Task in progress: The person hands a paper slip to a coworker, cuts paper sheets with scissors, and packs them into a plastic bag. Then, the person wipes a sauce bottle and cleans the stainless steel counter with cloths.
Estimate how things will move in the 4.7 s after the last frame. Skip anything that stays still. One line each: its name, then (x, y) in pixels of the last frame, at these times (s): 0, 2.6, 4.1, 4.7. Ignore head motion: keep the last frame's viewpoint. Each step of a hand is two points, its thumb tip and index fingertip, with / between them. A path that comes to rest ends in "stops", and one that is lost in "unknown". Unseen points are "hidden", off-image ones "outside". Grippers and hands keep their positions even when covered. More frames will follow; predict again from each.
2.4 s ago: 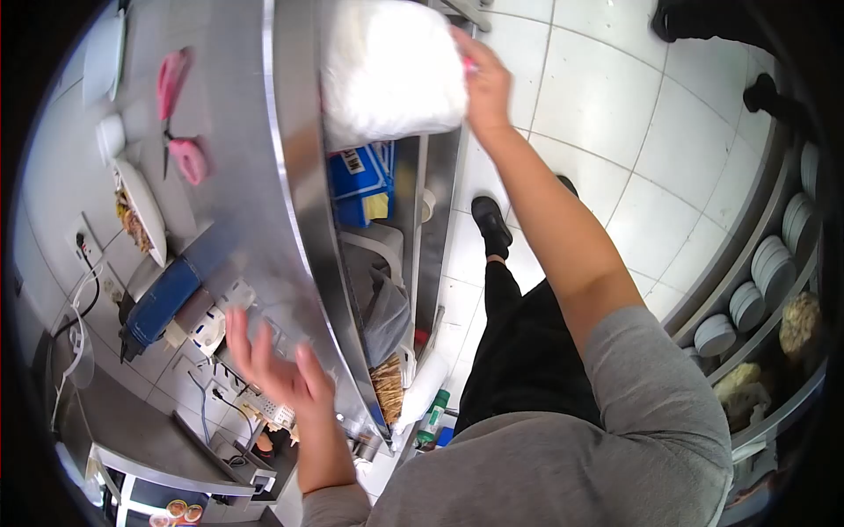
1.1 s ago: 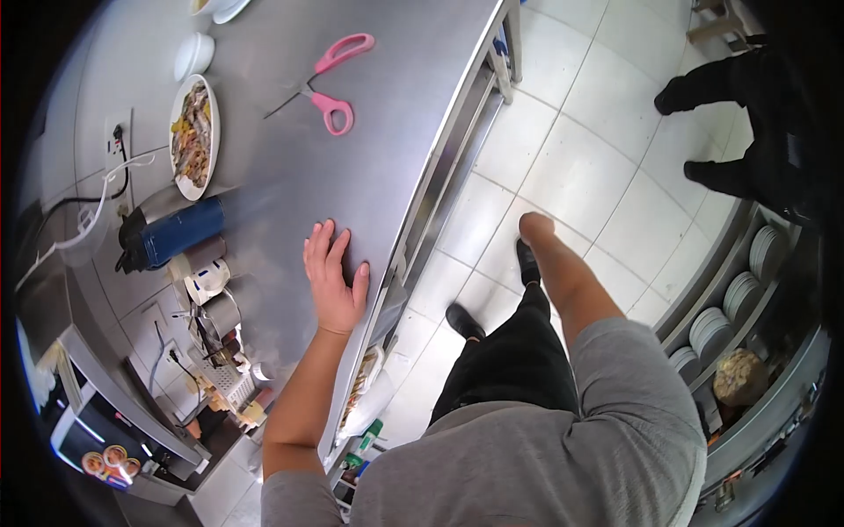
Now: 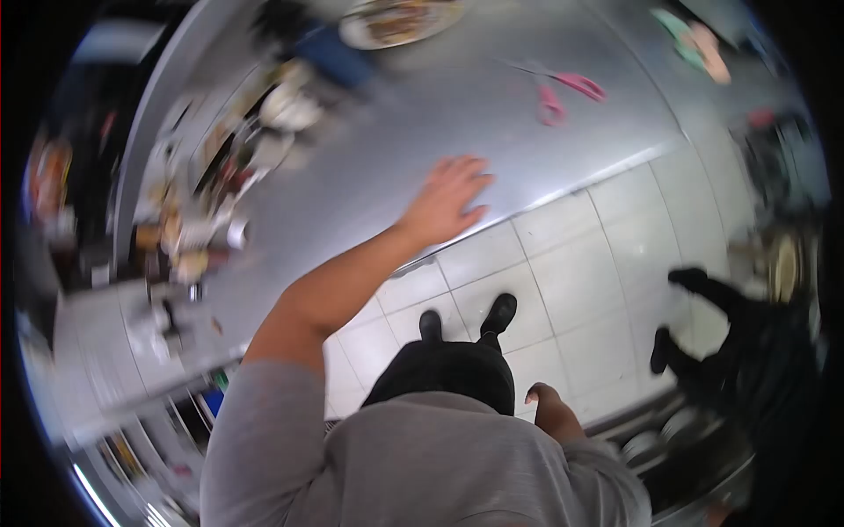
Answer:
left hand: (482, 210)/(490, 179) (210, 337)/(204, 328) (255, 339)/(259, 331) (260, 349)/(264, 345)

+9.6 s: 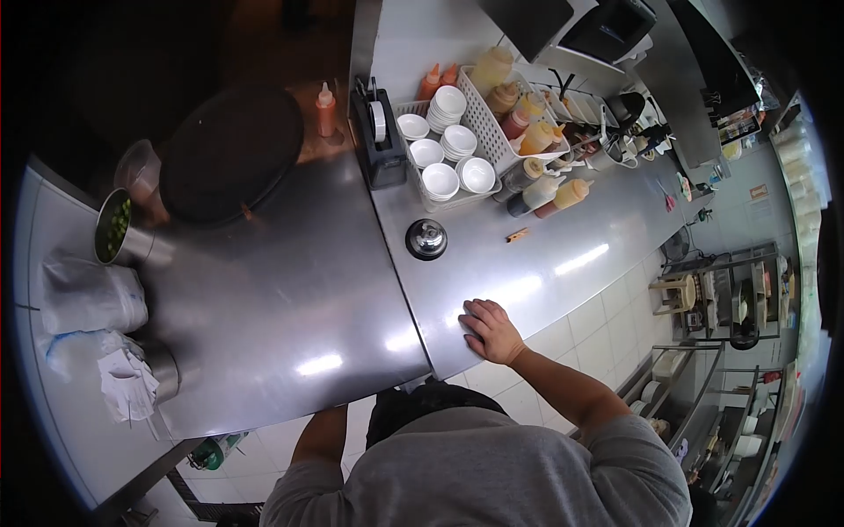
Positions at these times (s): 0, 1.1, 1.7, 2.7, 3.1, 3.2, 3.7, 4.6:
orange sauce squeeze bottle: (326, 112) (345, 133) (555, 300) (668, 272) (684, 220) (682, 210) (694, 195) (721, 199)
pink and green cloths: (684, 187) (684, 187) (684, 187) (684, 187) (684, 187) (684, 187) (681, 185) (724, 189)
left hand: (358, 352)/(355, 345) (351, 391)/(350, 385) (505, 352)/(515, 324) (676, 280)/(674, 266) (691, 227)/(689, 215) (689, 217)/(685, 205) (701, 198)/(694, 189) (727, 193)/(721, 183)
right hand: (470, 339)/(465, 318) (364, 130)/(366, 121) (564, 318)/(565, 317) (698, 293)/(698, 285) (699, 237)/(696, 235) (700, 218)/(698, 218) (687, 189)/(689, 186) (729, 190)/(726, 181)

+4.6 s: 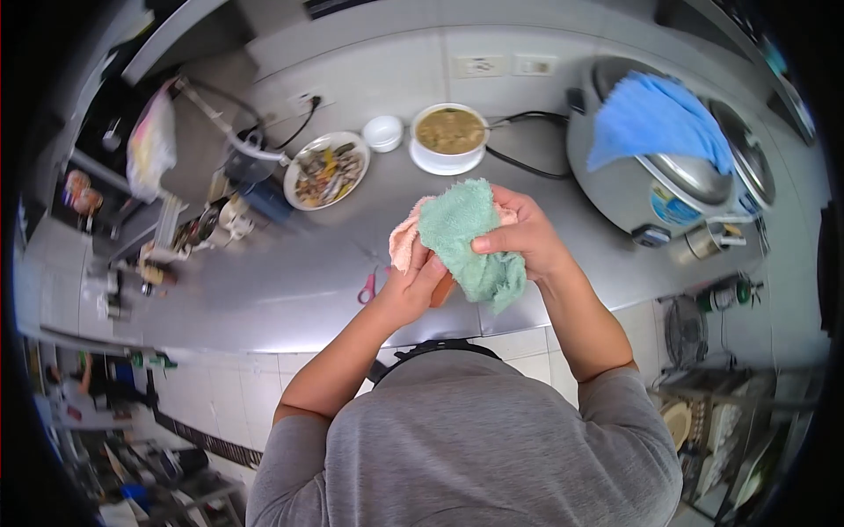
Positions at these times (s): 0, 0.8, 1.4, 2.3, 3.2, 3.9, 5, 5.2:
orange sauce squeeze bottle: (442, 286) (188, 375) (173, 387) (141, 416) (133, 407) (119, 335) (145, 230) (151, 216)
pink and green cloths: (462, 240) (234, 360) (233, 362) (223, 390) (199, 303) (196, 296) stops
left hand: (444, 259)/(449, 216) (191, 389)/(176, 366) (183, 404)/(161, 385) (133, 422)/(140, 401) (126, 414)/(132, 397) (126, 375)/(125, 369) (126, 323)/(128, 321) (128, 320)/(130, 317)
right hand: (471, 241)/(457, 203) (180, 378)/(170, 354) (161, 382)/(157, 371) (176, 428)/(161, 417) (159, 355)/(146, 344) (116, 331)/(115, 328) (115, 259)/(115, 253) (137, 296)/(138, 291)

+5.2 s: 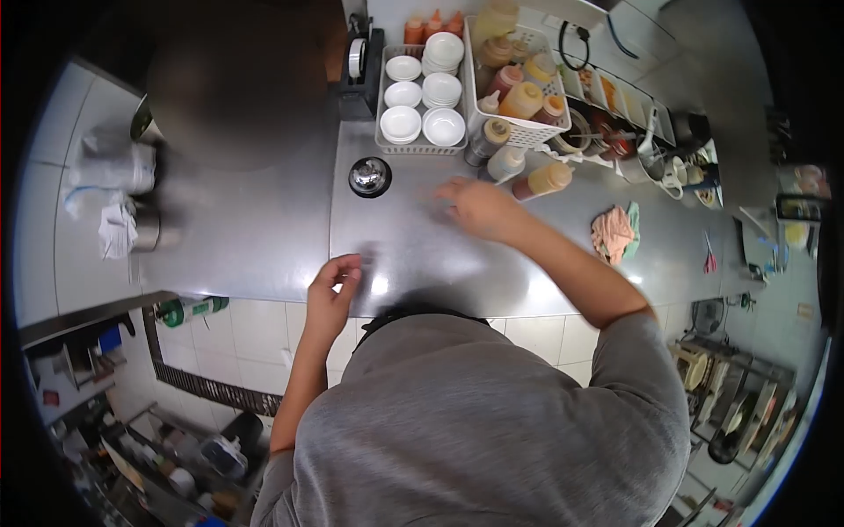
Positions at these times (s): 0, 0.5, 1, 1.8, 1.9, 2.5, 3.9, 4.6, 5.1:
pink and green cloths: (615, 233) (615, 233) (615, 233) (615, 233) (615, 233) (615, 233) (584, 185) (628, 225) (303, 233)
wooden clothespin: (469, 236) (448, 308) hidden hidden hidden hidden hidden hidden hidden
left hand: (355, 273)/(355, 260) (341, 298)/(343, 290) (340, 309)/(343, 299) (323, 329)/(327, 319) (325, 330)/(327, 320) (345, 321)/(346, 310) (442, 294)/(438, 267) (487, 245)/(487, 235) (292, 283)/(297, 274)
right hand: (454, 209)/(444, 192) (462, 323)/(464, 315) (423, 303)/(425, 302) (421, 318)/(415, 312) (419, 310)/(415, 306) (423, 291)/(418, 292) (566, 192)/(576, 177) (609, 227)/(623, 219) (310, 265)/(303, 227)

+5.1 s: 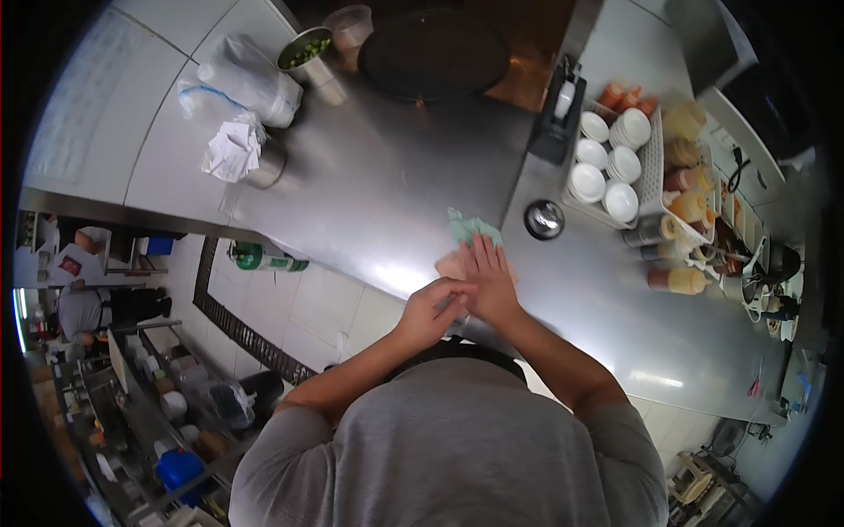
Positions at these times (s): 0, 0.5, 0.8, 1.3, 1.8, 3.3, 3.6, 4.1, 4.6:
pink and green cloths: (471, 248) (319, 218) (409, 147) (410, 164) (334, 146) (395, 220) (385, 125) (350, 251) (607, 313)
left hand: (461, 298)/(469, 291) (317, 266)/(322, 257) (296, 261)/(300, 253) (298, 260)/(303, 253) (288, 282)/(292, 274) (296, 260)/(300, 252) (296, 265)/(300, 258) (288, 242)/(294, 235) (485, 281)/(495, 274)
right hand: (463, 281)/(472, 242) (336, 238)/(328, 212) (408, 170)/(417, 144) (413, 180)/(423, 152) (345, 169)/(343, 155) (408, 228)/(401, 214) (391, 133)/(394, 123) (364, 276)/(348, 262) (576, 321)/(604, 303)

